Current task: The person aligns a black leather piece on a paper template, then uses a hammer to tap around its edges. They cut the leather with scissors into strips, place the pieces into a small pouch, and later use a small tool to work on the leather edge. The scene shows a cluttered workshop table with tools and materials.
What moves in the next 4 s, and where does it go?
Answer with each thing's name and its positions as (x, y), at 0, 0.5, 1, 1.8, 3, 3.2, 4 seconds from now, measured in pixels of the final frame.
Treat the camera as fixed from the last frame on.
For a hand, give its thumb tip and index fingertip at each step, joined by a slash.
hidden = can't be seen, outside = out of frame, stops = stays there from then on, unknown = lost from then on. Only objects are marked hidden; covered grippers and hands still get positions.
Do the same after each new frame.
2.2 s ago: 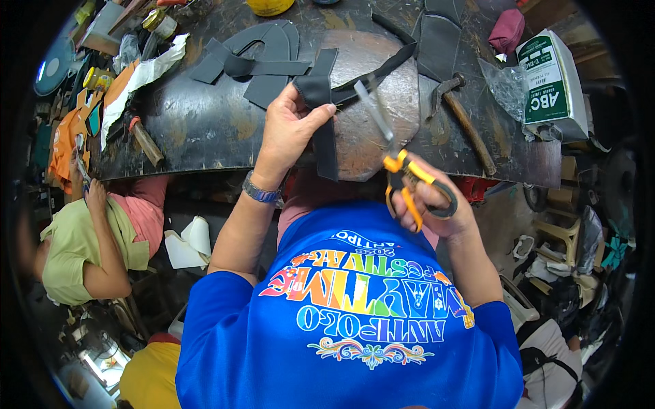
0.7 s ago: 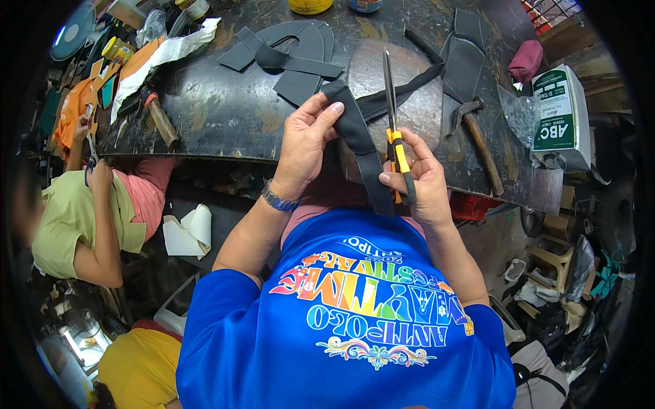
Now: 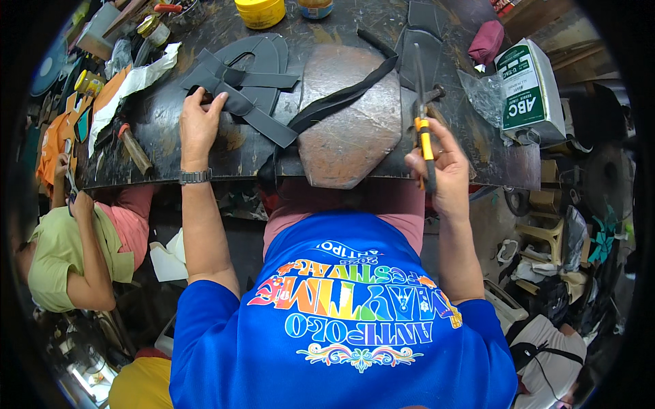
yellow-handled scissors: (422, 121) (407, 129) (410, 134) (468, 103) stops
black knotted leather strap: (237, 104) (233, 118) stops
long black leather strip: (345, 98) (345, 98) (345, 98) (360, 91) (461, 259) (446, 261) hidden
left hand: (220, 93)/(207, 89) (273, 86)/(273, 76) (239, 68)/(240, 64) (314, 120)/(312, 106) (402, 164)/(416, 153) (392, 176)/(405, 165) (376, 170)/(377, 165)
right hand: (407, 159)/(422, 119) (398, 164)/(411, 125) (398, 170)/(413, 129) (473, 123)/(481, 94) (469, 245)/(486, 219) (436, 262)/(457, 247) (467, 78)/(477, 60)

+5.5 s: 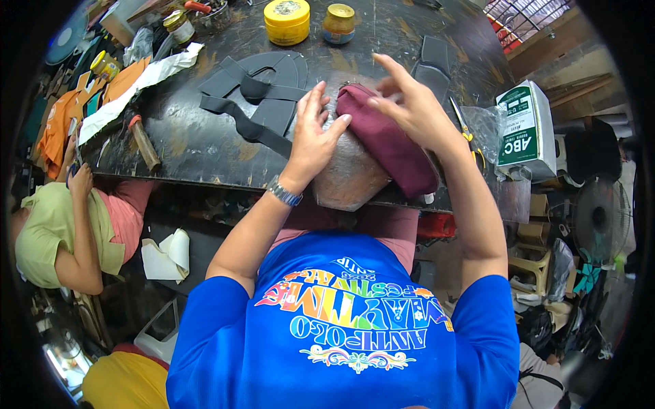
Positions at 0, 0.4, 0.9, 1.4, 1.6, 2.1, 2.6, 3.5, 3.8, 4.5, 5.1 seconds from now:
left hand: (347, 119)/(322, 84) (353, 101)/(327, 68) (349, 102)/(340, 81) (352, 104)/(347, 94) (351, 104)/(347, 94) (417, 150)/(406, 93) (227, 92)/(278, 48) (187, 136)/(202, 93) (288, 146)/(289, 107) (285, 162)/(313, 160) (290, 190)/(288, 172)
right hand: (378, 106)/(384, 63) (345, 80)/(328, 51) (354, 86)/(341, 53) (422, 160)/(438, 122) (436, 174)/(453, 141) (455, 160)/(441, 86) (278, 245)/(284, 137) (251, 247)/(235, 189) (298, 159)/(292, 110) (283, 217)/(282, 197) (290, 217)/(277, 188)

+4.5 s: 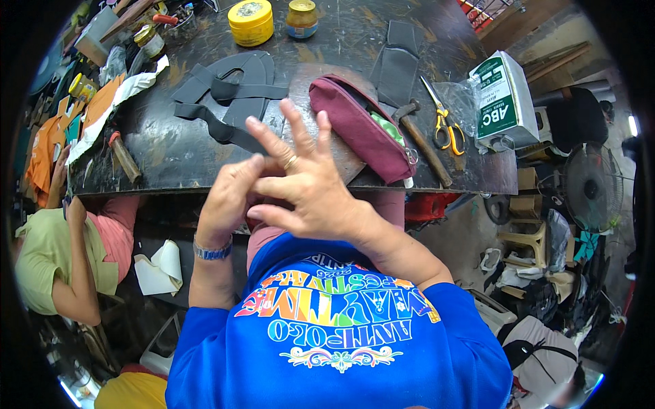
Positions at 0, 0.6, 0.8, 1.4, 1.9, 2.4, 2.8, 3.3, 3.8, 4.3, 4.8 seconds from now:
left hand: (254, 155)/(284, 151) (262, 182)/(260, 165) (249, 172)/(246, 159) (230, 152)/(260, 135) (258, 197)/(275, 176) (250, 193)/(248, 179) (232, 187)/(243, 179) (221, 181)/(231, 170) (223, 176)/(228, 174) (241, 189)/(253, 192) (235, 197)/(249, 164)
right hand: (259, 210)/(256, 191) (264, 209)/(249, 182) (261, 218)/(243, 177) (262, 207)/(237, 173) (263, 211)/(259, 207) (258, 206)/(243, 188) (264, 201)/(240, 192) (250, 235)/(230, 175) (258, 214)/(232, 170) (272, 196)/(254, 136) (268, 196)/(245, 147)

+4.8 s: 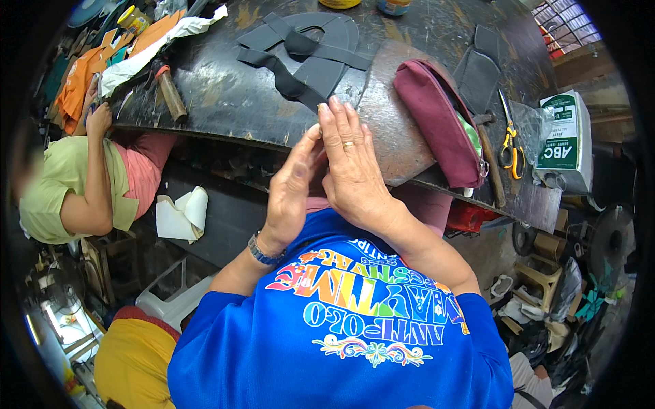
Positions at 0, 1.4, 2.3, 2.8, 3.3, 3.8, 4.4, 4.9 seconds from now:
left hand: (300, 161)/(317, 128) (301, 139)/(318, 118) (311, 146)/(316, 155) (306, 184)/(303, 189) (286, 186)/(277, 189) (288, 189)/(280, 193) (324, 171)/(323, 125) (264, 109)/(308, 26)
right hand: (328, 167)/(320, 109) (313, 191)/(313, 128) (323, 178)/(324, 127) (357, 147)/(349, 116) (326, 173)/(318, 151) (315, 186)/(309, 170) (353, 140)/(366, 82) (306, 226)/(320, 112)

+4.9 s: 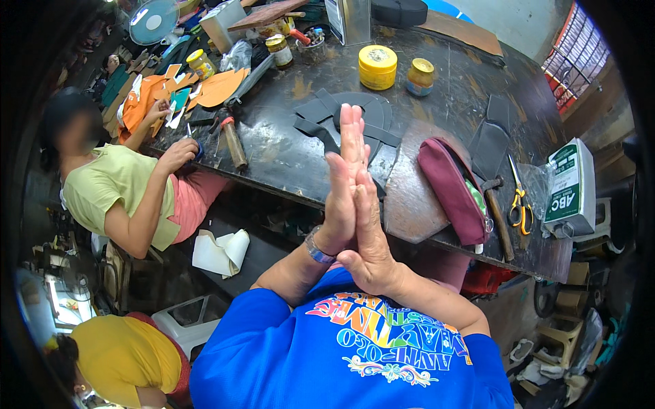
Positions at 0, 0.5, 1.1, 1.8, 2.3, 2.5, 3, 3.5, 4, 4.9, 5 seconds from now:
left hand: (326, 170)/(354, 112) (353, 196)/(371, 152) (394, 222)/(408, 192) (378, 218)/(378, 207) (374, 234)/(367, 227) (374, 236)/(367, 229) (378, 239)/(369, 235) (387, 260)/(389, 257) (432, 211)/(445, 198) (430, 214)/(436, 203) (434, 215)/(440, 204)
right hand: (343, 257)/(360, 177) (350, 241)/(360, 167) (407, 201)/(375, 186) (384, 241)/(380, 212) (374, 246)/(370, 227) (373, 247)/(369, 227) (388, 237)/(398, 200) (473, 208)/(485, 179) (464, 210)/(469, 185) (470, 226)/(490, 194) (469, 232)/(489, 202)

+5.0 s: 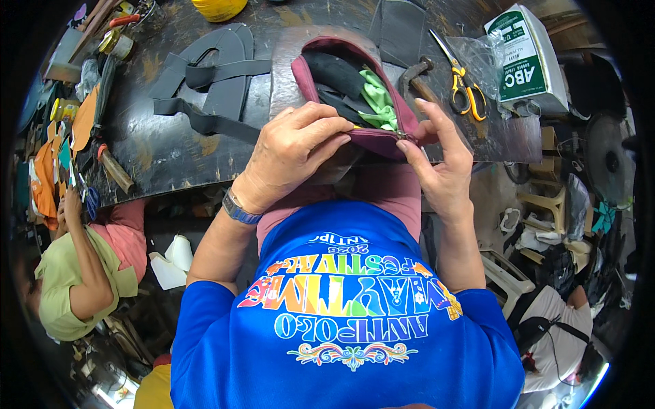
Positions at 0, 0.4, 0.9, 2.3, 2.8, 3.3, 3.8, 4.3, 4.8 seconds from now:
maroon zip pouch: (353, 96) (356, 97) (357, 96) (352, 82) (354, 91) (361, 92) stops
light green cloth: (378, 100) (378, 100) (378, 100) (413, 113) (412, 125) (408, 125) (447, 182) (441, 207) (435, 194)
left hand: (346, 141)/(349, 125) (365, 139)/(366, 128) (352, 146)/(359, 132) (397, 127)/(418, 108) (399, 127)/(406, 119) (382, 113)/(388, 104) (391, 134)/(410, 121) (407, 177)/(420, 143) (402, 180)/(413, 165)
right hand: (404, 143)/(420, 99) (417, 144)/(427, 106) (429, 152)/(441, 106) (433, 128)/(453, 85) (418, 147)/(436, 105) (428, 134)/(433, 99) (396, 188)/(446, 112) (406, 204)/(444, 127) (414, 200)/(459, 121)

